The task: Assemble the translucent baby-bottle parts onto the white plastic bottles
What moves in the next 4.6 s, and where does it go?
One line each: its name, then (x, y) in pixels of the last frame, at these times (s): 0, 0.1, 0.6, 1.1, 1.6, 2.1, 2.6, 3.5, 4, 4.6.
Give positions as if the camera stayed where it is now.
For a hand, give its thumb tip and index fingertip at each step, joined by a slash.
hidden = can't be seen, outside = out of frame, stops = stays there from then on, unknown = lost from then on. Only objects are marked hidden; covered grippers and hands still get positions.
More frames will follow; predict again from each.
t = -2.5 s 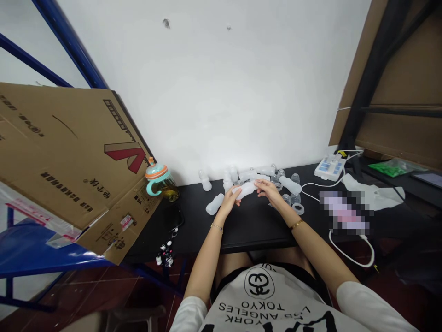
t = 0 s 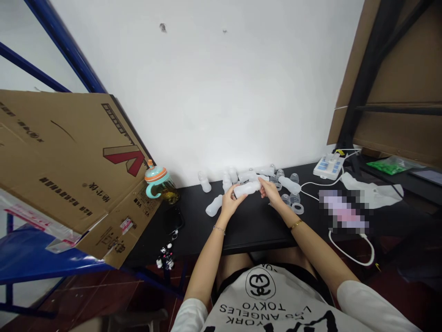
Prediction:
left hand: (246, 194)/(240, 187) (244, 192)/(239, 187) (246, 193)/(241, 189) (245, 193)/(241, 189) (243, 191)/(242, 190) (242, 189)/(243, 195) (242, 190)/(244, 198) (240, 188)/(242, 199) unknown
right hand: (258, 177)/(260, 187) (257, 177)/(259, 187) (256, 179)/(261, 189) (256, 180)/(261, 189) (256, 179)/(260, 189) (256, 179)/(261, 190) (256, 180)/(263, 191) (253, 181)/(255, 189) (252, 187)/(253, 186) (252, 188)/(252, 183)

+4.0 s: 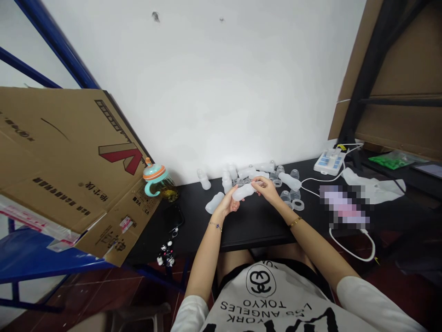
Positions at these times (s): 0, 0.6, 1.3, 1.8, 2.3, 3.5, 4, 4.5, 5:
translucent collar with nipple: (253, 186) (251, 185) (252, 183) (253, 182) (255, 183) (257, 182) (251, 175) stops
right hand: (252, 183)/(252, 183) (251, 185)/(252, 180) (252, 184)/(251, 180) (253, 182)/(253, 180) (253, 179)/(254, 181) (254, 175)/(259, 184) (257, 175)/(256, 179) (250, 183)/(251, 183) (249, 184)/(250, 185)

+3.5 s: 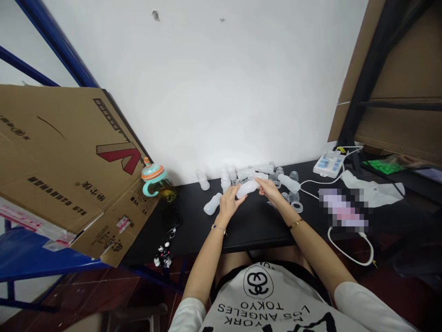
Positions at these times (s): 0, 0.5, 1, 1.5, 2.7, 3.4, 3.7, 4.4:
translucent collar with nipple: (256, 184) (250, 177) (247, 175) (248, 175) (247, 179) (244, 183) stops
left hand: (246, 195)/(242, 186) (244, 189)/(241, 189) (241, 187)/(240, 188) (239, 187)/(241, 188) (240, 187)/(244, 194) (243, 192)/(240, 192) (244, 196)/(241, 194) (245, 196)/(241, 191)
right hand: (253, 176)/(258, 185) (256, 177)/(255, 180) (249, 184)/(250, 185) (248, 186)/(249, 186) (246, 193)/(245, 188) (244, 195)/(248, 191) stops

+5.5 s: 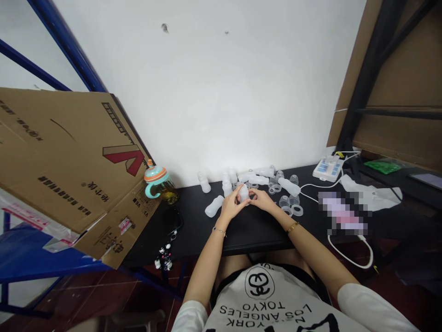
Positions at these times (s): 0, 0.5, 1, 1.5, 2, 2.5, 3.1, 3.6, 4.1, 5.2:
clear dome bottle cap: hidden hidden hidden hidden hidden (273, 200) (268, 197) (261, 194) (260, 193) (262, 182)
left hand: (248, 200)/(242, 184) (247, 198)/(242, 184) (246, 198)/(241, 184) (240, 193)/(237, 188) stops
right hand: (247, 201)/(246, 194) (248, 197)/(246, 190) (262, 181)/(260, 181) (275, 179)/(272, 177) (274, 187)/(272, 187) (267, 183)/(264, 183) (269, 180)/(265, 184) (262, 189)/(259, 186) (257, 197)/(257, 189) (262, 187)/(265, 180)

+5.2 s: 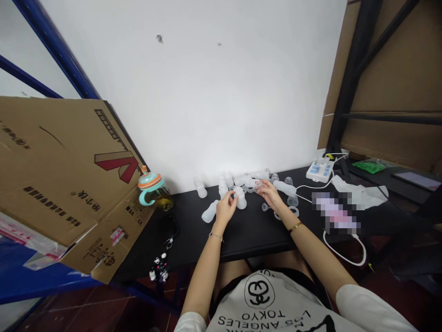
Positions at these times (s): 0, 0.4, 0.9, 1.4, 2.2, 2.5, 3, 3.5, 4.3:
translucent collar with nipple: (239, 191) (236, 190) (237, 190) (239, 193) (249, 191) stops
left hand: (237, 197)/(236, 194) (238, 198)/(232, 188) (240, 201)/(233, 190) stops
right hand: (258, 190)/(261, 182) (264, 181)/(261, 183) (264, 180)/(262, 183) (263, 180)/(262, 184) (264, 181)/(266, 182) (263, 181)/(266, 183) (260, 183)/(263, 183) (257, 186)/(261, 185) (257, 185)/(259, 186)

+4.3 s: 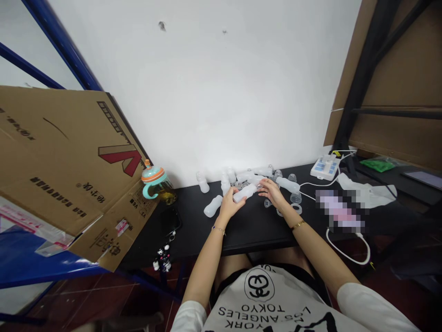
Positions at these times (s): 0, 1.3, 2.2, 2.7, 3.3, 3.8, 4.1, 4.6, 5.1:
left hand: (244, 198)/(239, 194) (235, 189)/(235, 193) (237, 192)/(236, 193) (241, 194)/(241, 193) (239, 196)/(241, 192) (246, 196)/(241, 183) (249, 198)/(244, 183) (245, 198)/(242, 184) (244, 198)/(243, 187)
right hand: (260, 181)/(262, 182) (253, 185)/(255, 188) (254, 183)/(257, 192) (257, 184)/(258, 192) (255, 185)/(255, 191) (264, 179)/(259, 185) (266, 176)/(263, 176) (263, 178)/(262, 177) (257, 182)/(257, 175)

